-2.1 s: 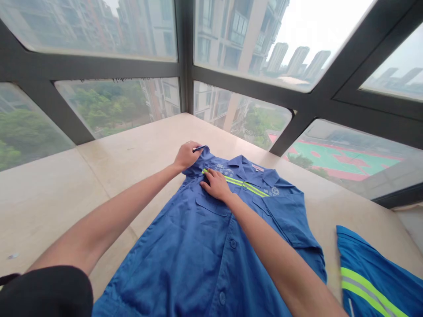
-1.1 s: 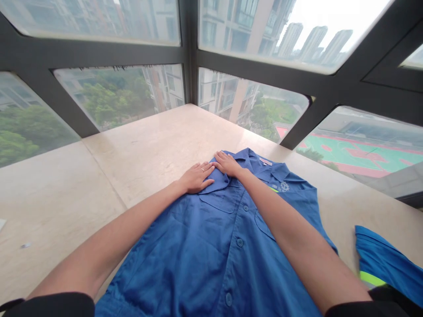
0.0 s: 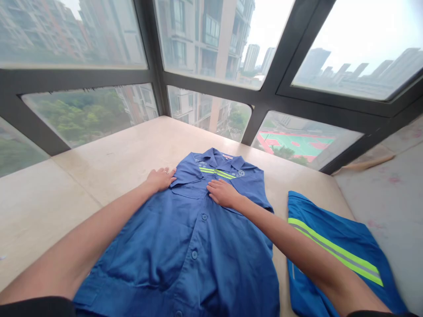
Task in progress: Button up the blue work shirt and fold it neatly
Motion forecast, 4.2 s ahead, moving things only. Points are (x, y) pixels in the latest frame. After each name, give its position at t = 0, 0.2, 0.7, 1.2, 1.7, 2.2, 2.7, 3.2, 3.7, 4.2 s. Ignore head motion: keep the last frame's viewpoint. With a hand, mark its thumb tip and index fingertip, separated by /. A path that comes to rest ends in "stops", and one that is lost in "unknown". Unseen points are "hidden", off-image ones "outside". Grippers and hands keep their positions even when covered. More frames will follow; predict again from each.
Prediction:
blue button-up work shirt: (196, 231) (197, 231) (201, 231) (200, 232) (200, 235) (211, 213) (213, 218) (210, 223) (210, 238) (209, 239)
left hand: (175, 177)/(175, 170) (180, 179)/(178, 173) (197, 192)/(193, 180) (196, 194)/(189, 183) (208, 230)/(201, 213) (218, 210)/(210, 195) (219, 311)/(223, 268) (181, 298)/(191, 273) (169, 316)/(177, 312) outside/(170, 309)
right hand: (210, 196)/(206, 190) (213, 200)/(207, 192) (194, 188)/(196, 176) (197, 187)/(199, 174) (225, 236)/(226, 213) (240, 207)/(237, 195) (225, 268)/(221, 241) outside/(222, 283) outside outside

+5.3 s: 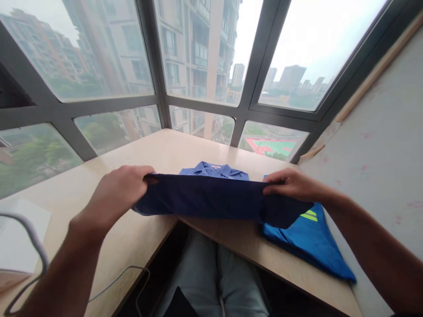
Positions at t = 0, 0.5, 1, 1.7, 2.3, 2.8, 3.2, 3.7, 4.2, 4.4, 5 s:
blue button-up work shirt: (211, 194) (210, 196) (211, 195) (209, 193) (210, 191) (207, 190) (204, 191) (207, 191) (205, 193) (203, 196) (203, 197)
left hand: (144, 183)/(153, 183) (178, 164)/(175, 164) (190, 164)/(190, 165) (191, 158)/(186, 155) (197, 182)/(195, 175) (185, 183)/(182, 177) (205, 208)/(203, 197) (189, 204)/(188, 194) (151, 202)/(149, 201) (153, 205)/(157, 202) (172, 187)/(173, 187)
right hand: (263, 192)/(265, 197) (249, 172)/(249, 174) (239, 170)/(239, 172) (235, 168)/(236, 165) (237, 194)/(236, 185) (234, 196)/(236, 187) (226, 208)/(228, 192) (233, 228)/(230, 208) (216, 206)/(219, 205) (199, 192)/(201, 196) (179, 160)/(182, 166)

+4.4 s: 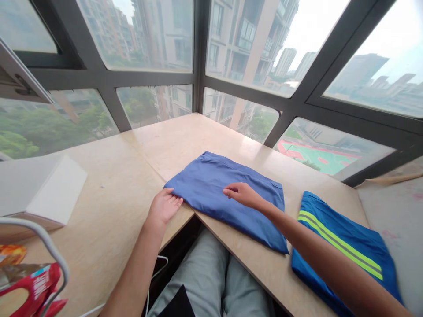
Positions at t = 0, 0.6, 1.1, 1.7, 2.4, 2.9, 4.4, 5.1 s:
blue button-up work shirt: (226, 195) (226, 198) (239, 200) (240, 196) (239, 202) (241, 202) (242, 205) (249, 218)
left hand: (172, 191)/(177, 189) (194, 177)/(195, 178) (225, 209)/(239, 197) (216, 195)/(226, 173) (247, 243)/(260, 230) (247, 245)/(262, 232) (208, 203)/(208, 200) (234, 231)/(228, 222)
right hand: (223, 191)/(224, 195) (206, 149)/(208, 156) (217, 168)/(224, 162) (229, 148)/(232, 145) (256, 185)/(256, 184) (260, 185)/(261, 182) (249, 199)/(257, 189) (238, 178)/(243, 170)

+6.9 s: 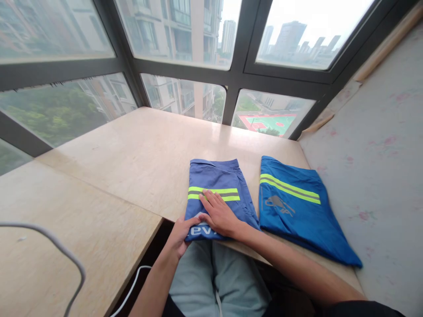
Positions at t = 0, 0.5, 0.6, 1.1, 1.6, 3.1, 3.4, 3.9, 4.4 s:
blue button-up work shirt: (218, 195) (216, 199) (215, 200) (220, 200) (209, 213) (307, 203) (304, 203) (298, 200) (294, 200)
right hand: (198, 217)/(200, 197) (212, 214)/(211, 197) (217, 206)/(213, 193) (245, 238)/(220, 243) (238, 198)/(225, 201) (316, 179)/(317, 175) (313, 181)/(316, 176) (311, 177)/(320, 168) (266, 173)/(265, 164)

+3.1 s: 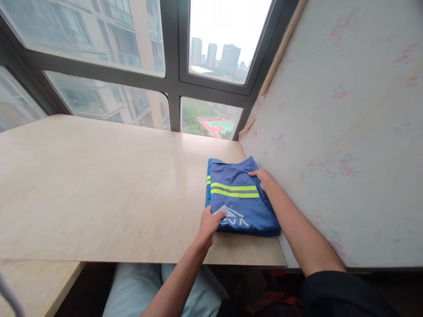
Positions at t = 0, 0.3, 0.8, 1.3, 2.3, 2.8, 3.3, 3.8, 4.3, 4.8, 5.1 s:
left hand: (229, 211)/(225, 207) (230, 210)/(226, 202) (214, 208)/(206, 195) (239, 227)/(235, 207) (223, 230)/(214, 208) (218, 232)/(211, 210) (209, 237)/(208, 215) (159, 212)/(163, 209) (151, 215)/(156, 212) stops
right hand: (248, 174)/(249, 170) (247, 176)/(249, 171) (246, 172)/(251, 163) (213, 176)/(212, 167) (229, 170)/(233, 166) (233, 168)/(232, 167) (233, 169)/(232, 168) (184, 200)/(183, 208) (170, 216)/(171, 218) (171, 215)/(172, 218) (179, 213)/(179, 203)

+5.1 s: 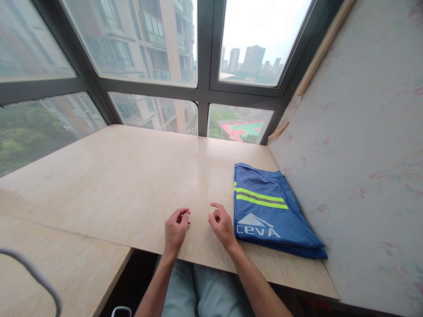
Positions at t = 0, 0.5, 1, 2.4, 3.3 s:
right hand: (210, 215)/(210, 205) (212, 221)/(206, 220) stops

